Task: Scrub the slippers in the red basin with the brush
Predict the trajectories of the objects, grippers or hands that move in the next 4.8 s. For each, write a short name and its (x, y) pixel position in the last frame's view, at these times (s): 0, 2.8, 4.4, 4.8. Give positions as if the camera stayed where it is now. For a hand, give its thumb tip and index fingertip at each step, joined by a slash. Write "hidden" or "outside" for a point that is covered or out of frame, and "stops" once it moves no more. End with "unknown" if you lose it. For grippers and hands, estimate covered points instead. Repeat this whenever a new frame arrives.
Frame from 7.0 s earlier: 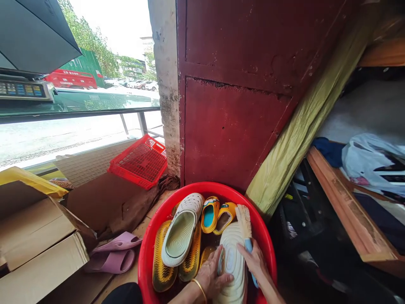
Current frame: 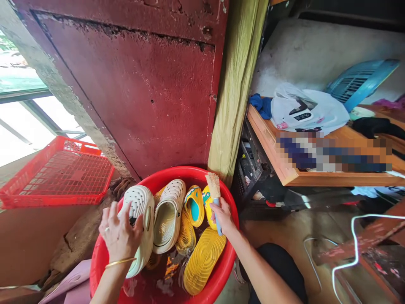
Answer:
scrub brush with blue handle: (215, 193) (194, 189) (173, 241) (174, 230)
off-white clog: (139, 226) (128, 235) stops
yellow child's slipper with green dinosaur: (209, 207) (170, 238) (150, 216) (159, 221)
left hand: (142, 214)/(133, 202) (166, 217)/(178, 220) (139, 209)/(150, 204) (149, 211)/(165, 209)
right hand: (209, 203)/(212, 205) (201, 216)/(199, 199) (186, 256)/(178, 237) (179, 243)/(174, 226)

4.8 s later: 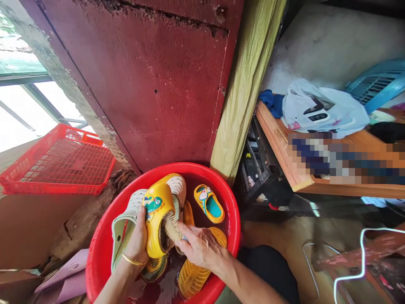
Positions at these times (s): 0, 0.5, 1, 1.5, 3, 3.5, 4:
scrub brush with blue handle: (174, 230) (176, 238) (172, 249) (186, 210) (180, 239) (185, 232) (182, 230)
yellow child's slipper with green dinosaur: (159, 218) (153, 214) (146, 211) (146, 210) (166, 212) (162, 208) hidden
right hand: (179, 243)/(174, 225) (192, 253)/(184, 235) (191, 270)/(181, 257) (190, 242)/(191, 226) (195, 247)/(182, 230) (188, 240)/(179, 240) (201, 240)/(191, 223)

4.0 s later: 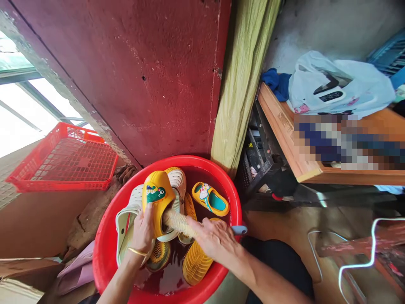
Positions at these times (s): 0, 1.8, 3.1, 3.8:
scrub brush with blue handle: (180, 223) (237, 205) (185, 220) (193, 190)
large yellow slipper with ribbed sole: (201, 256) (201, 256) (172, 203) (176, 211)
right hand: (200, 233)/(189, 216) (244, 223)/(242, 203) (200, 234)/(193, 215) (204, 209)/(195, 195)

